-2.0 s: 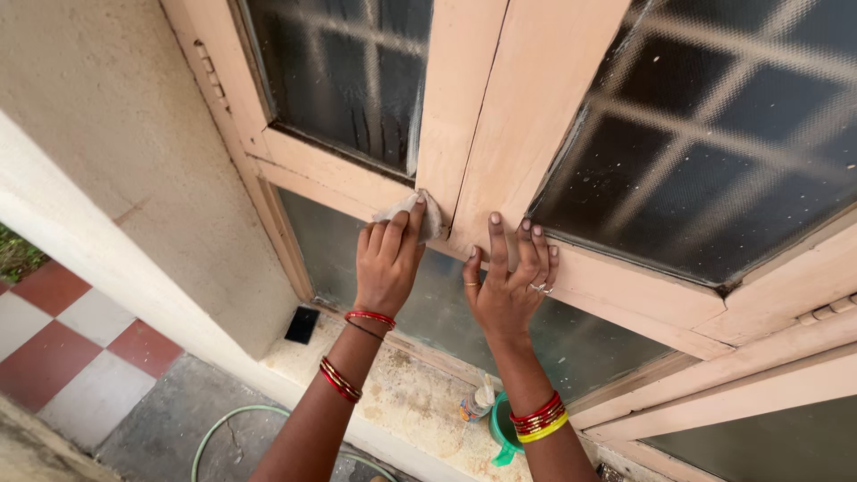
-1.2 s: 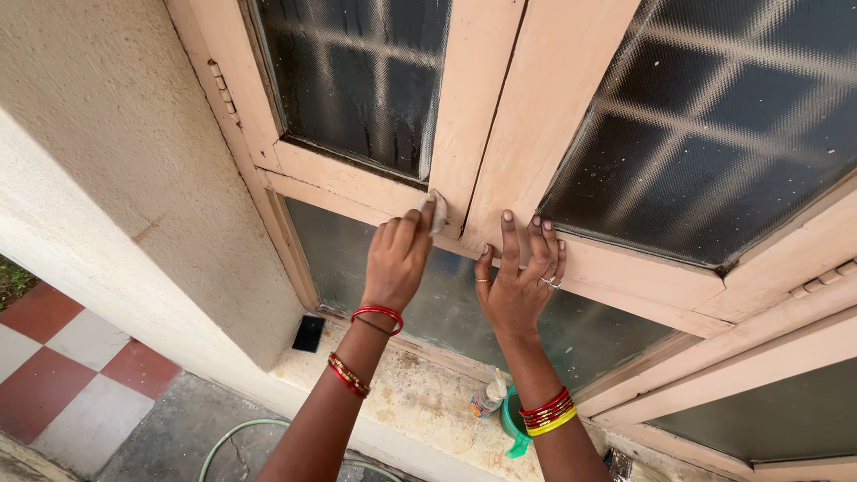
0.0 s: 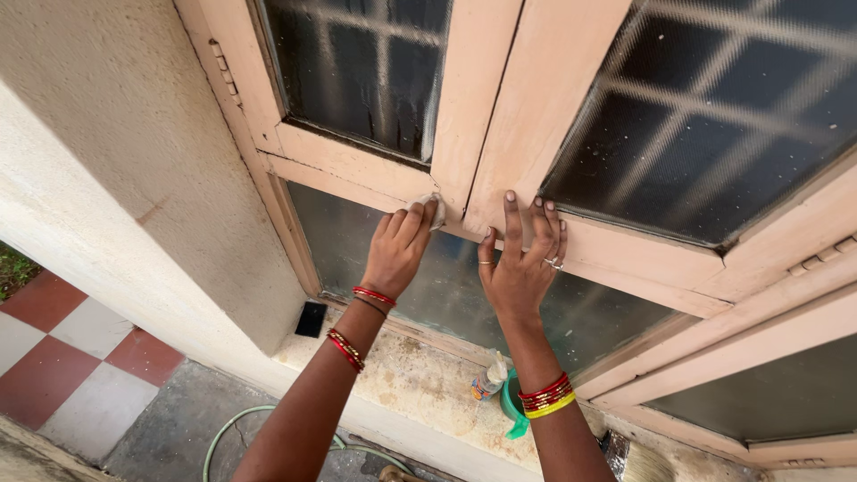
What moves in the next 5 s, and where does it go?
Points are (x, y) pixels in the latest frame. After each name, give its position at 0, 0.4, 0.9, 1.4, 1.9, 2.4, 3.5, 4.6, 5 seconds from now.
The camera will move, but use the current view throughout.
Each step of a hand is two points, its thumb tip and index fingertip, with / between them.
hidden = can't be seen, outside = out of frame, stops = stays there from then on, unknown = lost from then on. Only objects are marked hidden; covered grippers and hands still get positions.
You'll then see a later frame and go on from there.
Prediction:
grey cleaning pad: (437, 212) (436, 200) (428, 210) (426, 201) (415, 201) (380, 179) (373, 161) (293, 126) (261, 127)
left hand: (425, 226)/(430, 194) (424, 216)/(432, 185) (414, 227)/(430, 200) (433, 227)/(451, 204) (427, 218)/(428, 201) (389, 193)/(379, 169) (377, 179)/(405, 164) (285, 157)/(284, 126) (264, 161)/(246, 126)

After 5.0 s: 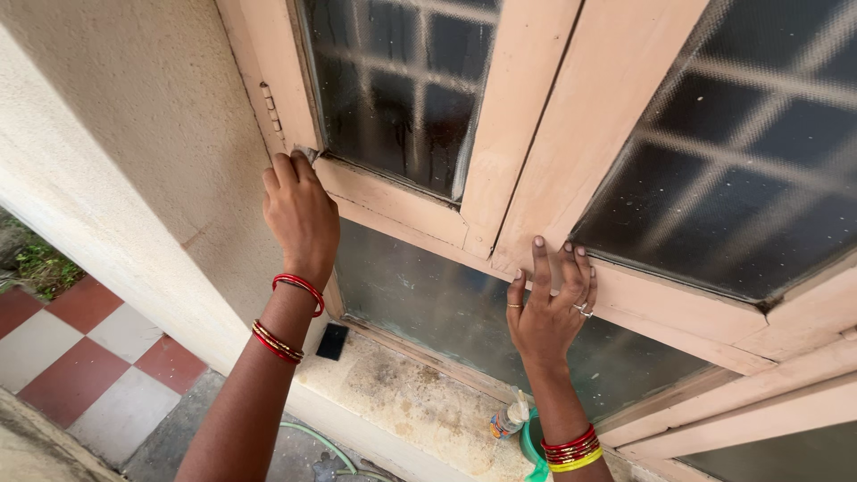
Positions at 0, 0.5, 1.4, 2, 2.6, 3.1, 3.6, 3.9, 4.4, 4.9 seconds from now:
grey cleaning pad: (304, 154) (256, 167) (356, 194) (445, 237) (484, 286) (462, 288) (456, 237) (436, 237) (372, 202) (321, 180)
left hand: (304, 186)/(291, 153) (268, 174)/(254, 172) (359, 211)/(353, 194) (442, 252)/(440, 238) (479, 288)/(461, 266) (427, 285)/(408, 260) (360, 289)/(354, 280) (365, 285)/(360, 277) (340, 278)/(337, 273) (319, 278)/(317, 272)
right hand: (523, 272)/(538, 243) (519, 274)/(535, 245) (520, 278)/(541, 248) (523, 272)/(540, 244) (473, 325)/(499, 287) (468, 309)/(471, 293) (467, 266)/(457, 248) (451, 261)/(434, 241) (387, 229)/(370, 207) (333, 200)/(317, 180)

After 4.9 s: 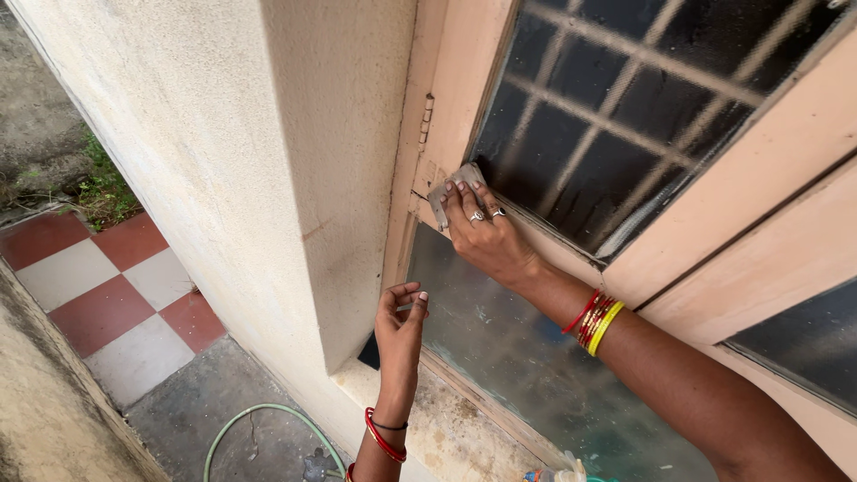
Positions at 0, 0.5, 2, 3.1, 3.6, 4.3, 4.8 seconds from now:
grey cleaning pad: (455, 195) (430, 186) (480, 46) (405, 170) (423, 187) (460, 46) (448, 61)
left hand: (424, 295)/(418, 287) (413, 299)/(407, 292) (438, 305)/(434, 296) (397, 310)/(395, 303) (409, 309)/(407, 300) (415, 198)/(416, 188) (418, 132)/(417, 120)
right hand: (461, 219)/(450, 195) (432, 213)/(433, 194) (480, 85)/(472, 73) (406, 200)/(402, 187) (429, 217)/(427, 203) (461, 73)/(465, 61) (443, 102)/(442, 86)

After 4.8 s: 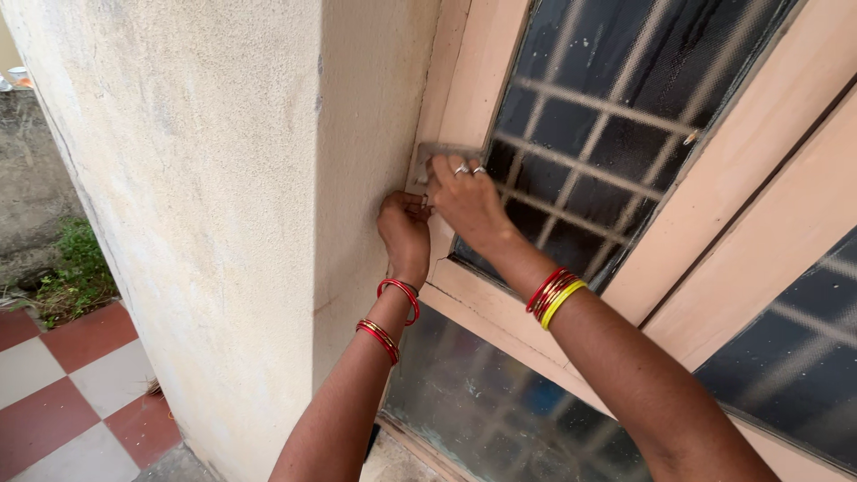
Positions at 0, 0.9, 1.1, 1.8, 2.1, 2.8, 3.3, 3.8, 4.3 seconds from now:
grey cleaning pad: (447, 158) (440, 165) (442, 136) (461, 68) (450, 113) outside (463, 42) outside outside
left hand: (421, 212)/(421, 202) (414, 218)/(416, 207) (411, 220)/(418, 206) (410, 221)/(419, 208) (410, 219)/(417, 209) (411, 219)/(416, 211) (407, 212)/(416, 202) (404, 201)/(417, 200) (405, 202)/(418, 200)
right hand: (444, 188)/(443, 176) (436, 194)/(438, 181) (436, 169)/(439, 160) (455, 95)/(444, 70) (443, 142)/(434, 118) (481, 1)/outside (474, 70)/(452, 47) outside outside

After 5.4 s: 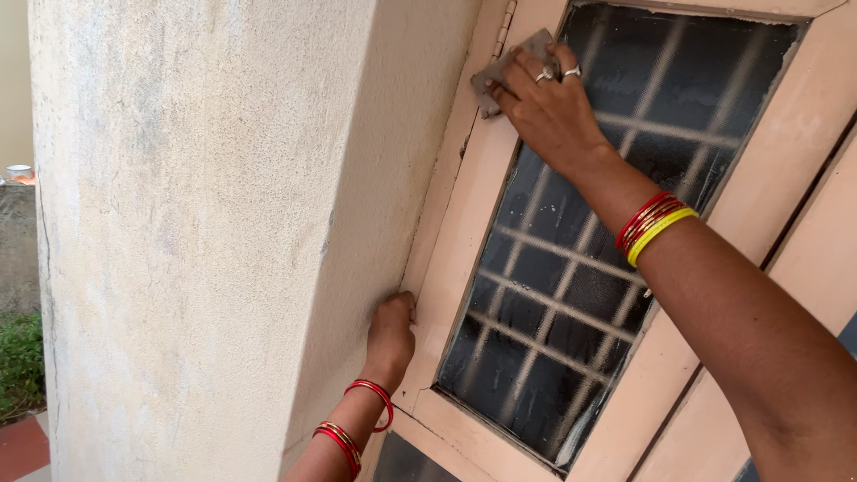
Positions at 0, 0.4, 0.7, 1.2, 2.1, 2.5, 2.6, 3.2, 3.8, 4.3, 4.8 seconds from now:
grey cleaning pad: (513, 72) (509, 91) (544, 16) outside outside outside outside hidden hidden (835, 1) (837, 31)
left hand: (395, 331)/(409, 321) (423, 284)/(439, 262) (468, 260)/(495, 209) (466, 263)/(493, 209) (474, 260)/(494, 214) (473, 259)/(492, 212) (472, 262)/(492, 213) (470, 261)/(492, 211) (498, 280)/(520, 235) (610, 288)/(628, 274) (693, 325)/(704, 304)
right hand: (512, 98)/(498, 88) (517, 117)/(496, 101) (547, 48)/(526, 29) outside outside outside outside unknown

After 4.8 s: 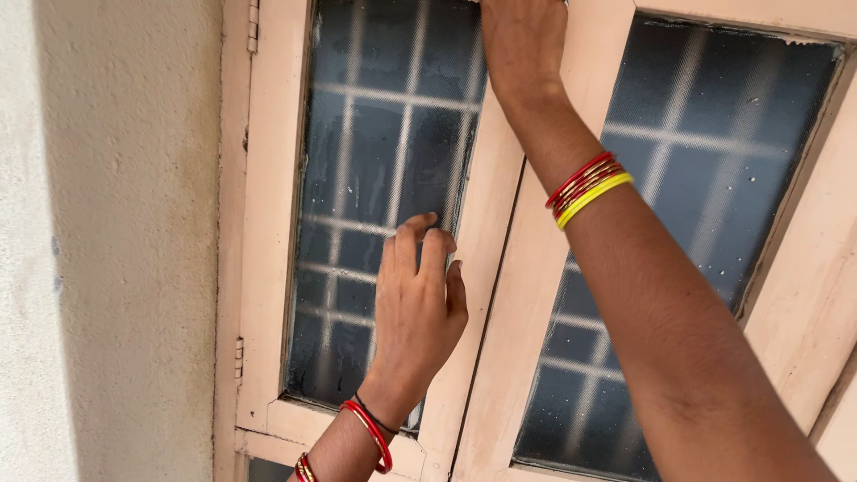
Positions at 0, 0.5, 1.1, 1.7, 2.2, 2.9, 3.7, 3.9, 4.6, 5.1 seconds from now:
grey cleaning pad: (510, 2) (517, 27) (508, 73) (516, 36) (511, 69) (495, 162) (484, 217) (482, 227) (473, 268) (466, 304)
left hand: (448, 265)/(448, 244) (467, 289)/(463, 263) (469, 305)/(463, 279) (469, 310)/(462, 283) (468, 314)/(458, 285) (477, 337)/(472, 306) (438, 378)/(452, 338) (426, 390)/(442, 345) (428, 408)/(441, 368) (421, 426)/(430, 386)
right hand: (509, 1)/outside (509, 39)/(498, 12) (493, 74)/(490, 62) (521, 53)/(504, 24) (509, 76)/(497, 54) (486, 169)/(475, 149) (474, 229)/(465, 207) (472, 238)/(464, 219) (465, 280)/(455, 259) (459, 316)/(449, 294)

